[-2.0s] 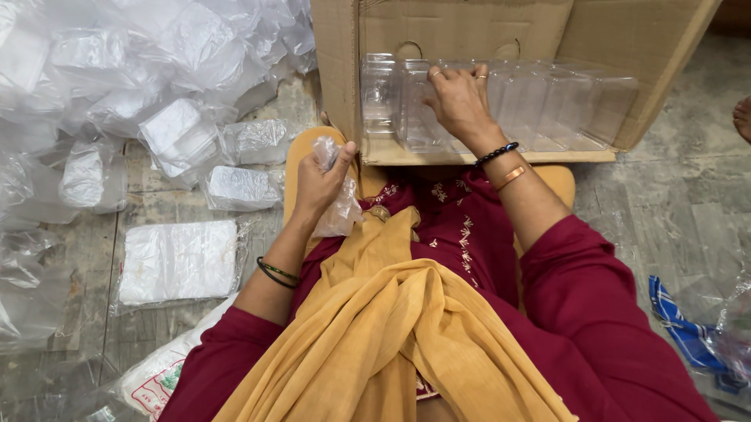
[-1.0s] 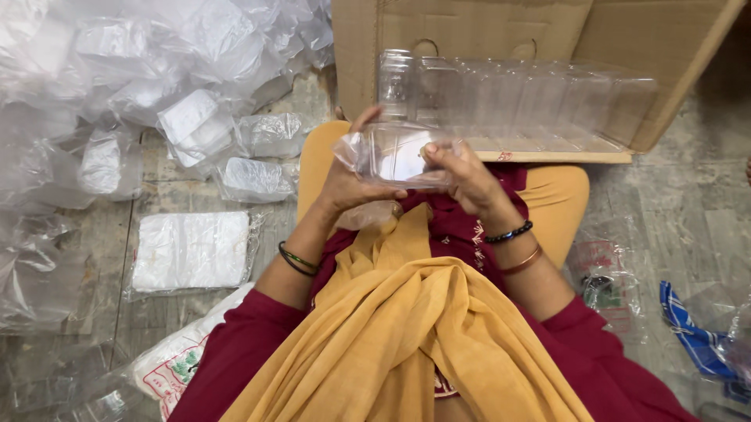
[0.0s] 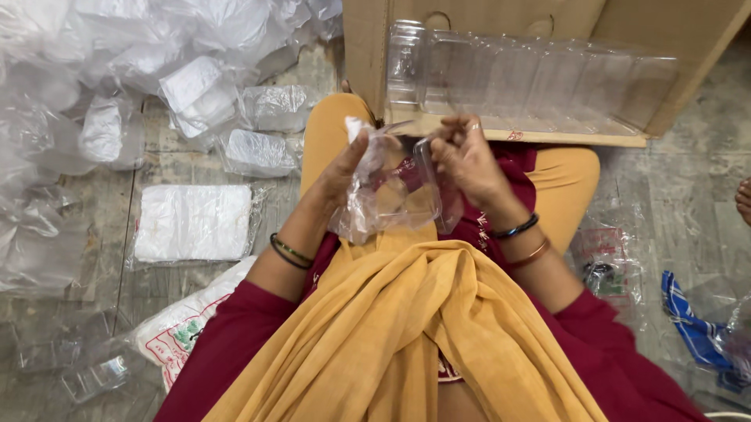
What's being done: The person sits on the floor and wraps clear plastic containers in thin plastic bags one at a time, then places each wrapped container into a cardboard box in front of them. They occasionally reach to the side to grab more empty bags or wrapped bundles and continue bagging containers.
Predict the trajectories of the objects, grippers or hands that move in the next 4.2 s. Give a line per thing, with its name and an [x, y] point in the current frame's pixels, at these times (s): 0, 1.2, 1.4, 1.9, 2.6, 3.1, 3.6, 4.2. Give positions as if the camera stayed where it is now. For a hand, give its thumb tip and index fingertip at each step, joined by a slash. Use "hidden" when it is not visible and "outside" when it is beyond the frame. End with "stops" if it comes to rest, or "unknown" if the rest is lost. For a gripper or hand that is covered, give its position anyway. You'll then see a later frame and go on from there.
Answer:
clear plastic container: [405, 182] [397, 188] [395, 186] [399, 164] [487, 102] [435, 136] [429, 134] [364, 163]
thin clear plastic bag: [358, 188] [360, 203] [359, 203] [355, 181] [393, 153] [395, 172] [388, 175] [317, 194]
thin clear plastic bag: [354, 213] [359, 222] [356, 220] [351, 207] [384, 179] [390, 189] [384, 191] [320, 214]
left hand: [361, 136]/[391, 147] [396, 169]/[392, 167] [396, 167]/[390, 163] [392, 129]/[398, 128] [433, 105]/[430, 98] [443, 124]/[442, 105] [425, 109]/[433, 114] [337, 135]/[355, 136]
right hand: [438, 145]/[444, 128] [419, 194]/[427, 151] [417, 193]/[426, 149] [423, 186]/[427, 130] [483, 134]/[533, 92] [449, 166]/[479, 115] [434, 166]/[462, 111] [384, 195]/[387, 155]

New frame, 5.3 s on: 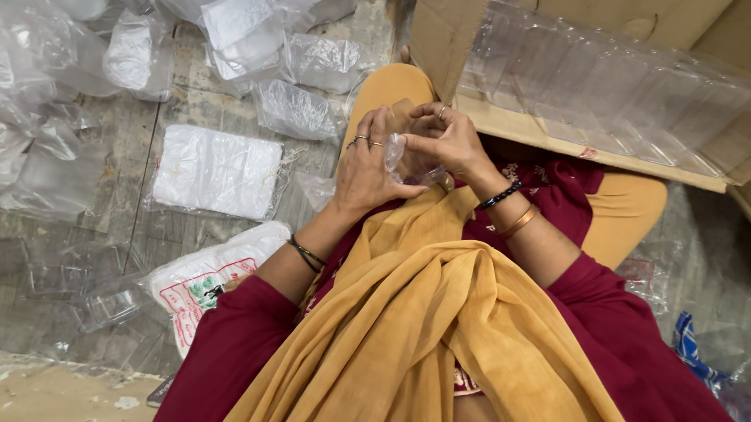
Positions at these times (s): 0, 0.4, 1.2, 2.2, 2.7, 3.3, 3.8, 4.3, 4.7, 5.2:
clear plastic container: [411, 143] [409, 145] [412, 141] [391, 206] [406, 191] [408, 193] [411, 193] [410, 190] [412, 171] [407, 177]
thin clear plastic bag: [393, 155] [392, 158] [396, 143] [340, 234] [373, 175] [374, 171] [385, 174] [384, 169] [396, 174] [394, 180]
thin clear plastic bag: [317, 191] [319, 187] [306, 187] [333, 248] [340, 259] [340, 250] [338, 255] [338, 253] [304, 216] [311, 223]
left hand: [421, 191]/[379, 105] [421, 193]/[379, 110] [423, 180]/[383, 89] [384, 162]/[412, 162] [419, 209]/[402, 160] [411, 212]/[406, 161] [421, 222]/[418, 165] [415, 213]/[409, 157] [423, 209]/[384, 129] [419, 225]/[381, 139]
right hand: [406, 140]/[414, 114] [405, 143]/[422, 123] [426, 156]/[427, 122] [407, 241]/[392, 160] [431, 218]/[416, 158] [433, 217]/[423, 168] [436, 229]/[431, 174] [429, 216]/[425, 162] [412, 155]/[412, 132] [407, 163]/[410, 142]

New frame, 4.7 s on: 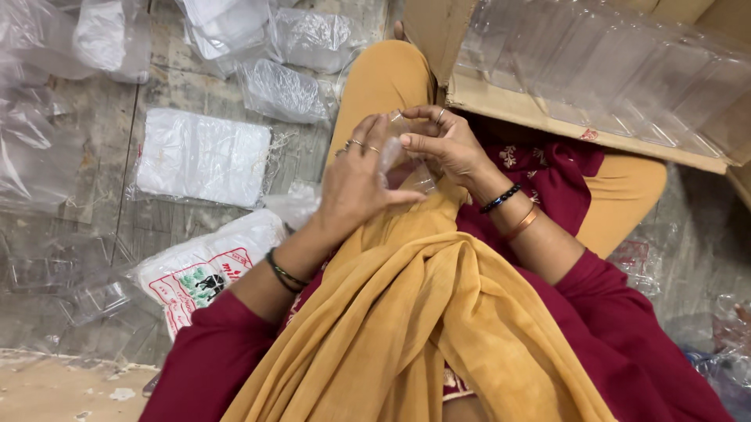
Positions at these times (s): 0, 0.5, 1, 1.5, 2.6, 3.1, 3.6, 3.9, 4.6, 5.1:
clear plastic container: [406, 155] [401, 160] [397, 158] [394, 151] [405, 133] [453, 182] [391, 127] [383, 142] [377, 141] [379, 134]
thin clear plastic bag: [390, 158] [388, 165] [387, 162] [379, 155] [356, 125] [416, 151] [350, 120] [341, 126] [343, 141] [340, 138]
thin clear plastic bag: [296, 204] [303, 211] [305, 207] [301, 205] [363, 190] [331, 192] [352, 184] [341, 185] [346, 188] [344, 180]
left hand: [419, 195]/[377, 111] [414, 211]/[374, 122] [415, 199]/[371, 116] [411, 196]/[367, 110] [401, 123]/[379, 99] [449, 196]/[446, 138] [392, 131]/[358, 102] [390, 145]/[376, 92] [391, 157]/[375, 100] [388, 128]/[366, 82]
right hand: [406, 139]/[406, 114] [401, 147]/[404, 124] [394, 137]/[400, 125] [412, 173]/[408, 142] [403, 178]/[426, 133] [470, 180]/[465, 132] [393, 151]/[410, 99] [395, 167]/[404, 119] [393, 160]/[406, 113] [397, 168]/[405, 124]

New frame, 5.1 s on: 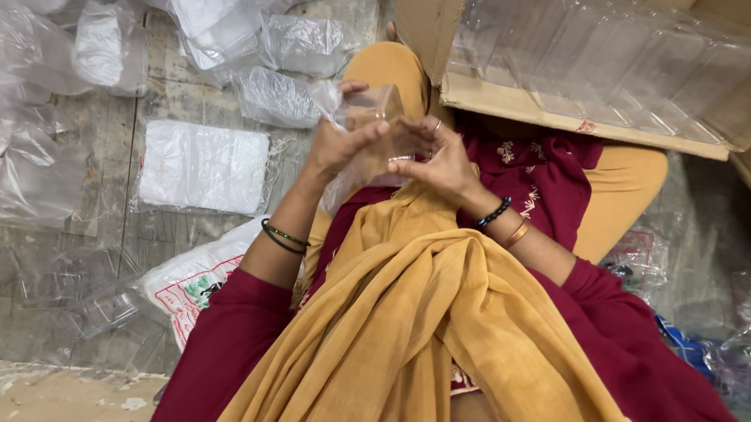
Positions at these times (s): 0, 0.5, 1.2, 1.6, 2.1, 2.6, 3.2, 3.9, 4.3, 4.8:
clear plastic container: [375, 135] [385, 133] [554, 112] [579, 88] [625, 86] [625, 86] [625, 86] [625, 86] [593, 89] [392, 125]
thin clear plastic bag: [338, 141] [338, 134] [477, 123] [498, 124] [529, 92] [515, 105] [511, 127] [504, 184] [591, 93] [383, 122]
thin clear plastic bag: [344, 182] [342, 171] [449, 143] [482, 146] [505, 94] [485, 128] [479, 140] [435, 189] [465, 86] [299, 177]
left hand: [385, 128]/[361, 84] [333, 118]/[355, 60] [530, 96]/[513, 73] [511, 37]/[526, 55] [505, 20]/[534, 15] [513, 69]/[513, 64] [510, 78]/[504, 102] [474, 148]/[468, 165] [598, 25]/[602, 11] [355, 104]/[366, 75]
right hand: [396, 168]/[401, 123] [417, 161]/[411, 107] [543, 146]/[571, 116] [570, 124]/[589, 111] [499, 137]/[514, 132] [541, 83]/[540, 75] [550, 101]/[542, 106] [581, 144]/[573, 142] [650, 55]/[646, 61] [430, 105]/[410, 109]

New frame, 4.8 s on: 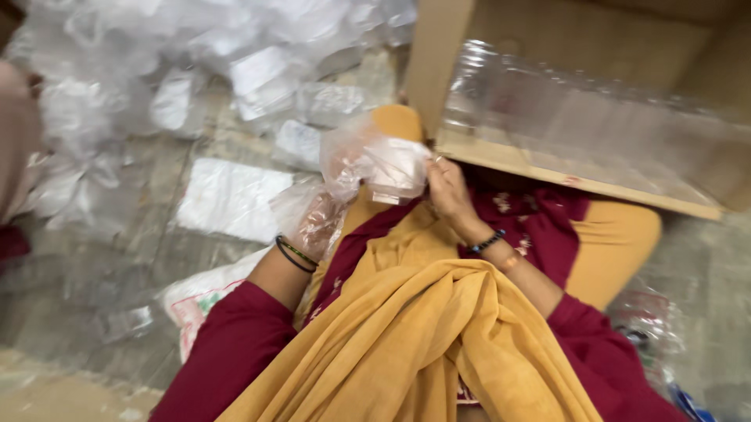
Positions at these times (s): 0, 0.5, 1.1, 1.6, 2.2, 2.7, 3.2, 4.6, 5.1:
clear plastic container: [395, 170] [389, 189] [306, 128] stops
thin clear plastic bag: [387, 168] [389, 193] [306, 131] stops
thin clear plastic bag: [311, 211] [298, 239] [275, 187] [391, 176] [435, 185] [459, 221] [548, 137] [271, 74] hidden
clear plastic container: hidden hidden hidden hidden [559, 124] [559, 124] [552, 128] [264, 66] hidden
left hand: [365, 151]/[379, 129] [358, 191]/[370, 174] [295, 131]/[271, 138] [387, 95]/[408, 89] [459, 139]/[462, 127] [427, 165]/[441, 173] [543, 77]/[542, 81] [223, 47]/[246, 80] [287, 214]/[256, 200]
right hand: [433, 157]/[416, 160] [407, 170]/[410, 168] [403, 175]/[406, 165] [418, 154]/[417, 146] [486, 150]/[494, 144] [512, 186]/[504, 182] [595, 101]/[597, 102] [371, 163]/[372, 142] [370, 166]/[372, 159]

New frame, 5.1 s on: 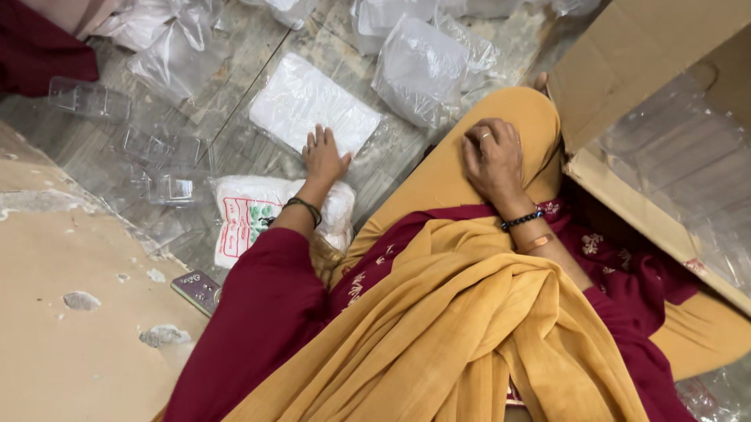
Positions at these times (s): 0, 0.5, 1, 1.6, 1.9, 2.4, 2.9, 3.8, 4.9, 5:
flat pack of white plastic bags: [315, 109] [377, 129] [522, 209] [522, 200] [511, 199] [499, 193] [505, 188] [515, 217] [512, 198] [515, 200]
left hand: [349, 146]/[326, 118] [348, 96]/[350, 83] [487, 139]/[491, 109] [532, 175]/[539, 147] [525, 179]/[527, 167] [541, 169]/[540, 158] [522, 119]/[523, 113] [493, 232]/[521, 148] [504, 214]/[508, 121] [503, 213]/[507, 121]
right hand: [466, 141]/[472, 135] [435, 155]/[442, 140] [534, 235]/[544, 232] [512, 228]/[529, 217] [519, 226]/[528, 209] [530, 184]/[551, 169] [540, 161]/[543, 167] [523, 200]/[534, 201] [532, 209]/[535, 208] [529, 204]/[530, 205]

